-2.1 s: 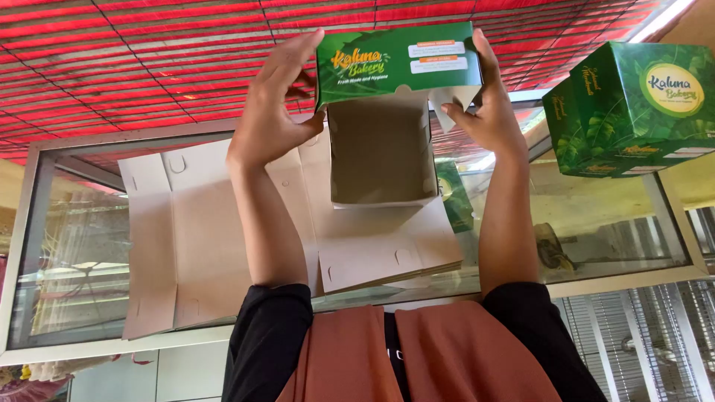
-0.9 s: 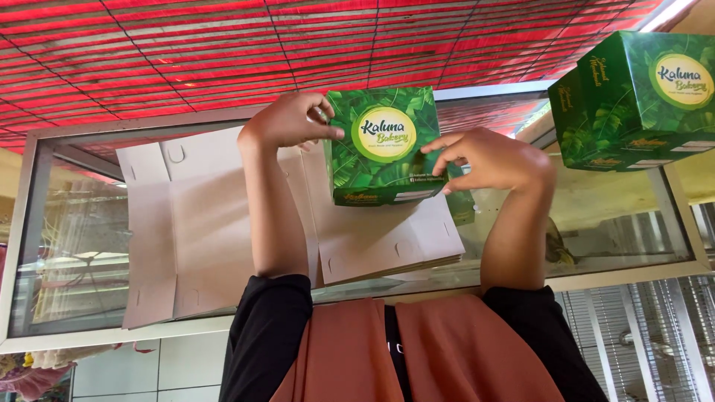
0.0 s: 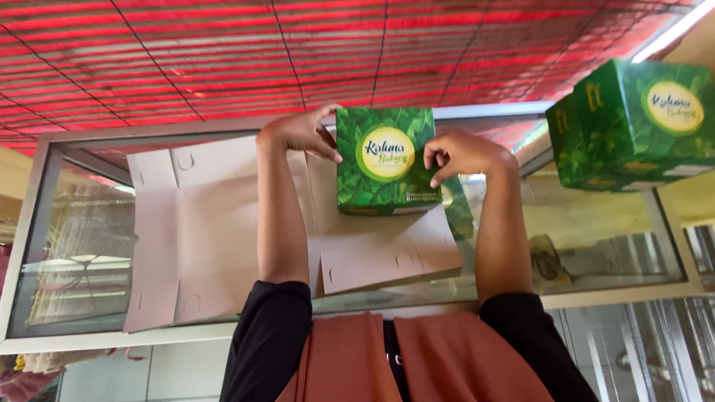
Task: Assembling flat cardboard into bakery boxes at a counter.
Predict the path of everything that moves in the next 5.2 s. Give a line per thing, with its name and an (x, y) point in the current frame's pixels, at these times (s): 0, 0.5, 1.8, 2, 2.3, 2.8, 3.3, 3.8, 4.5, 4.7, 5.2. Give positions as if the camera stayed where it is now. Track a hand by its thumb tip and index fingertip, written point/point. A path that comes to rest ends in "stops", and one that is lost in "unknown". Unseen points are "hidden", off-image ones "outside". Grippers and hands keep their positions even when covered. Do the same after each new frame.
assembled green bakery box: (387, 160) (394, 172) (407, 201) (431, 210) (509, 224) (642, 123) (623, 108) (645, 115) (638, 110) (651, 94) (651, 94)
left hand: (335, 160)/(342, 110) (340, 172)/(338, 126) (370, 209)/(370, 156) (406, 217)/(406, 171) (495, 239)/(486, 154) (637, 201)/(633, 99) (619, 173)/(603, 116) (621, 169)/(612, 126) (627, 174)/(602, 121) (603, 199)/(577, 137) (459, 292)/(469, 231)
right hand: (436, 187)/(433, 168) (413, 184)/(435, 174) (448, 252)/(462, 200) (478, 266)/(487, 215) (570, 277)/(594, 240) (684, 196)/outside (663, 168)/outside (698, 173)/outside (693, 179)/(714, 149) (705, 175)/outside (556, 208)/(556, 177)

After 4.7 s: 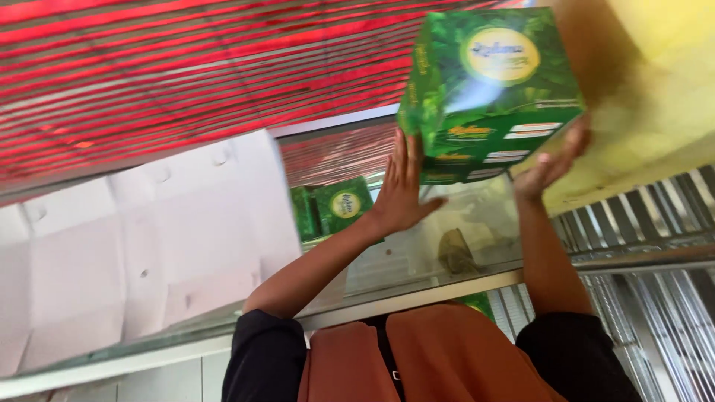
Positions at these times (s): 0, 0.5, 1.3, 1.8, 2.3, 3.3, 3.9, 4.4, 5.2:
flat green-and-white cardboard box blank: (134, 248) (134, 248) (145, 251) (116, 259) (103, 256) (125, 255) (120, 248) (110, 250) (101, 251)
left hand: (445, 194)/(401, 133) (316, 313)/(322, 246) (225, 282)/(235, 230) (217, 288)/(226, 225) (219, 272)/(225, 225) (228, 265)/(211, 211) (244, 278)/(258, 265) (238, 303)/(249, 269) (240, 295)/(251, 263)
right hand: (545, 155)/(580, 122) (385, 212)/(385, 179) (287, 190)/(313, 163) (228, 221)/(226, 180) (216, 233)/(214, 188) (215, 182)/(208, 148) (214, 163)/(212, 141) (208, 166)/(213, 143) (260, 250)/(249, 229)

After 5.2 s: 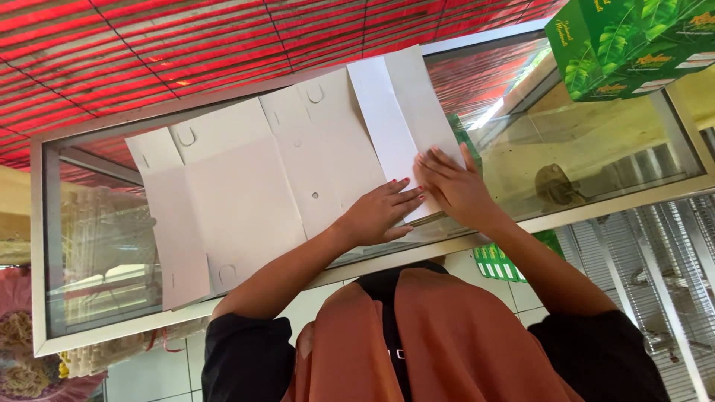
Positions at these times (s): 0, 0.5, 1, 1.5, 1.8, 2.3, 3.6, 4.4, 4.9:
flat green-and-white cardboard box blank: (293, 179) (292, 179) (300, 194) (297, 190) (303, 189) (308, 195) (303, 182) (304, 185) (306, 192)
left hand: (408, 230)/(421, 197) (408, 229)/(421, 197) (385, 176)/(376, 150) (369, 166)/(357, 138) (368, 170)/(359, 144) (372, 173)/(376, 160) (395, 149)/(402, 149) (429, 175)/(415, 185) (452, 211)/(437, 214)
right hand: (429, 185)/(417, 163) (425, 170)/(413, 147) (385, 125)/(390, 90) (405, 195)/(412, 150) (423, 242)/(432, 190) (446, 215)/(434, 180) (392, 79)/(365, 102) (393, 83)/(359, 100) (367, 75)/(333, 89)

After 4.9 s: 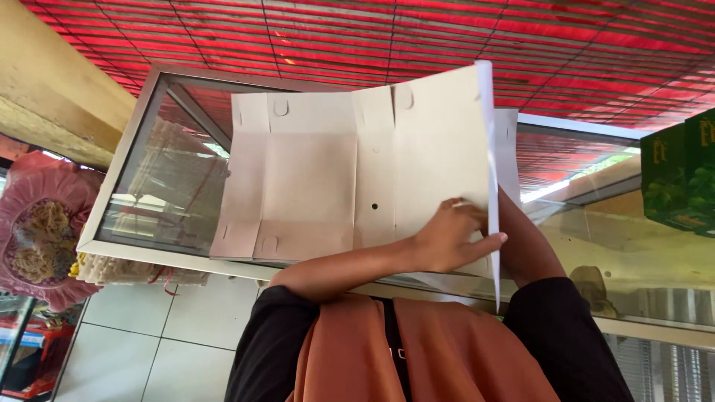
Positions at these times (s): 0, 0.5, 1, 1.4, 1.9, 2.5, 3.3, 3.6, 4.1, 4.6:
flat green-and-white cardboard box blank: (371, 179) (375, 176) (371, 167) (365, 156) (404, 175) (373, 172) (373, 177) (371, 178) (367, 173) (378, 175)
left hand: (502, 244)/(483, 243) (451, 180)/(445, 189) (421, 114)/(435, 122) (356, 81)/(376, 97) (440, 138)/(455, 142) (316, 137)/(327, 134) (344, 165)/(334, 122) (343, 165)/(333, 126) (339, 166)/(331, 126) (331, 159)/(339, 138)
right hand: (464, 99)/(427, 101) (430, 127)/(415, 131) (462, 124)/(423, 126) (447, 180)/(410, 190) (507, 140)/(474, 130) (406, 202)/(416, 156) (411, 157)/(422, 118) (412, 195)/(428, 151) (423, 242)/(440, 202) (423, 161)/(430, 123)

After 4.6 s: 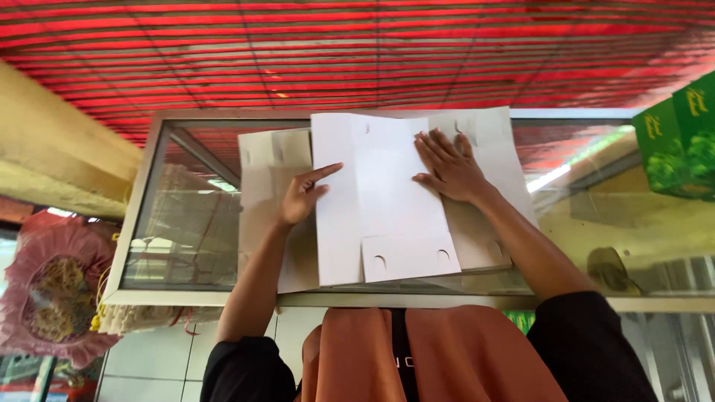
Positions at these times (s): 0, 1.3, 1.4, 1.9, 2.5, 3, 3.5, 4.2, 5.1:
flat green-and-white cardboard box blank: (374, 201) (329, 117) (324, 108) (361, 200) (366, 200) (364, 203) (362, 205) (364, 200) (355, 204)
right hand: (416, 182)/(417, 144) (498, 156)/(474, 139) (507, 147)/(476, 134) (513, 125)/(472, 120) (499, 133)/(469, 119) (477, 136)/(479, 113) (414, 161)/(435, 131) (422, 159)/(427, 130) (423, 165)/(436, 138)

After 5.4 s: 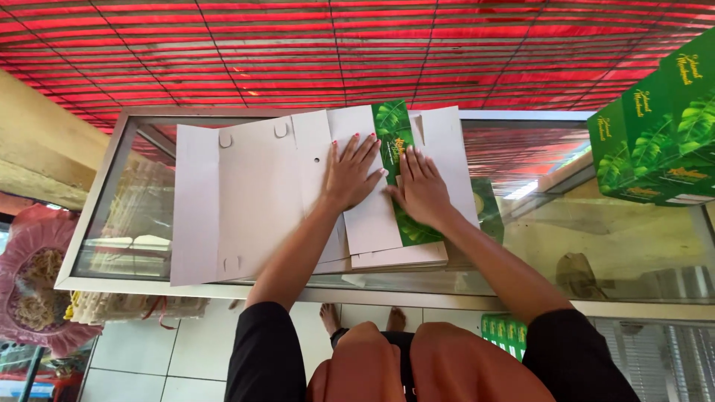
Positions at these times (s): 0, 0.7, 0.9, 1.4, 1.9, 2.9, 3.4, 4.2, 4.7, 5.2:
flat green-and-white cardboard box blank: (318, 190) (313, 189) (319, 190) (328, 187) (336, 189) (288, 185) (299, 200) (292, 210) (283, 204) (286, 204)
left hand: (383, 171)/(376, 141) (349, 158)/(336, 131) (349, 158)/(337, 132) (348, 155)/(334, 132) (334, 155)/(328, 130) (265, 143)/(258, 123) (253, 144)/(257, 134) (258, 164)/(264, 152) (253, 161)/(257, 145) (255, 160)/(257, 144)
right hand: (391, 186)/(406, 154) (393, 206)/(409, 167) (422, 190)/(427, 155) (482, 156)/(467, 160) (448, 185)/(442, 166) (316, 178)/(321, 143) (321, 164)/(322, 143) (336, 204)/(336, 200) (341, 244)/(342, 255) (327, 248)/(343, 244)

